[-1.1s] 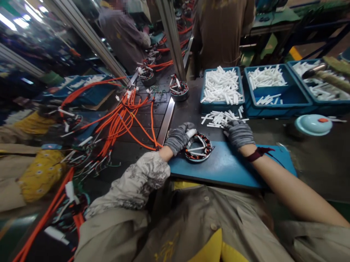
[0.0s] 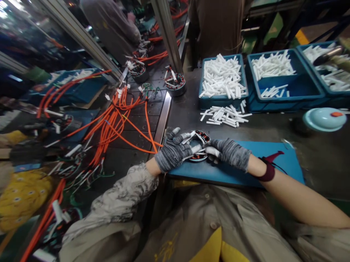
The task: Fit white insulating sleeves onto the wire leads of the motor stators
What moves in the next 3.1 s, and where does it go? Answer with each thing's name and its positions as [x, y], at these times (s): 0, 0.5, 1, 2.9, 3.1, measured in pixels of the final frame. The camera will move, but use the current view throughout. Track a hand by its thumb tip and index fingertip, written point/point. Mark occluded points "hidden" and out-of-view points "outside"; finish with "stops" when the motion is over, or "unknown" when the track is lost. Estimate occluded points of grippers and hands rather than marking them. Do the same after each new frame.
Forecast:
motor stator with orange leads: [197, 146] [196, 146] [196, 146] [195, 147] [157, 154]
white insulating sleeve: [205, 148] [211, 148] [211, 146] [209, 145] [165, 140]
white insulating sleeve: hidden hidden [240, 123] [209, 167] [167, 162]
left hand: [189, 153]/[198, 150] [156, 163]/[164, 158] [198, 158]/[195, 152] [196, 166]/[197, 150] [164, 170]/[164, 150]
right hand: [204, 150]/[203, 154] [242, 122]/[241, 118] [239, 122]/[240, 120] [233, 158]/[227, 159] [231, 160]/[225, 159]

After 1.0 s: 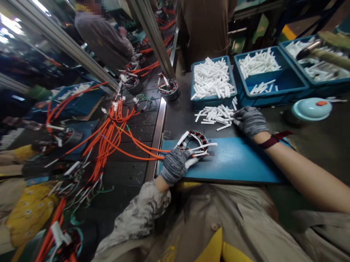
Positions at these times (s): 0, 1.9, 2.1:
motor stator with orange leads: [194, 146] [193, 148] [157, 157]
white insulating sleeve: [208, 145] [206, 145] [163, 144]
white insulating sleeve: [234, 120] [207, 166] [166, 164]
left hand: [196, 158]/[193, 152] [195, 166]/[195, 150] [164, 172]/[163, 153]
right hand: [234, 119]/[235, 117] [229, 155]/[224, 156] [228, 157]/[223, 157]

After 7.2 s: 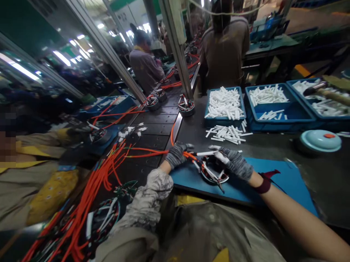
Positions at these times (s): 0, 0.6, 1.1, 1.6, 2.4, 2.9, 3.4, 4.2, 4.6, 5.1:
motor stator with orange leads: [214, 169] [218, 170] [218, 169] [219, 170] [218, 172] [218, 172] [220, 172] [212, 158] stops
white insulating sleeve: hidden hidden hidden hidden hidden hidden hidden [242, 148] [233, 157] [225, 157]
right hand: [215, 153]/[208, 147] [223, 161]/[215, 152] [229, 149]/[219, 150] [224, 158]/[215, 149] [213, 160]/[209, 157] [214, 158]/[211, 158] [226, 161]/[223, 159] [242, 151]/[239, 148] [238, 162]/[234, 158] [228, 153]/[221, 147]

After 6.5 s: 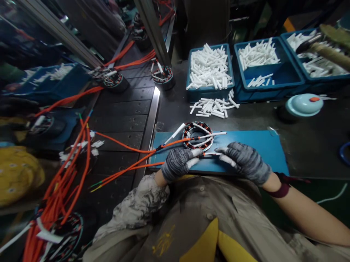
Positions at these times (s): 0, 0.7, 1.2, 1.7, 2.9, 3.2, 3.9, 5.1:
motor stator with orange leads: [197, 138] [199, 138] [153, 146] [109, 146] [97, 156] stops
left hand: [197, 158]/[201, 151] [196, 145]/[201, 136] [164, 156]/[156, 140] [128, 140]/[106, 139] [172, 132]/[171, 127] stops

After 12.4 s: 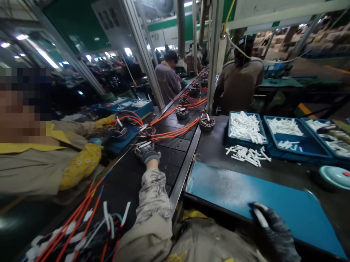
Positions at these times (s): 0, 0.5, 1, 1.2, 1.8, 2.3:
motor stator with orange leads: [145, 151] [166, 163] [205, 173] [225, 179] [229, 185] [234, 187]
left hand: [159, 152]/[152, 147] [173, 169]/[168, 163] unknown
right hand: [255, 211]/[251, 204] [245, 207]/[239, 201] [238, 201]/[233, 190] [230, 197]/[227, 179] [241, 170]/[232, 178] [255, 185]/[240, 178]

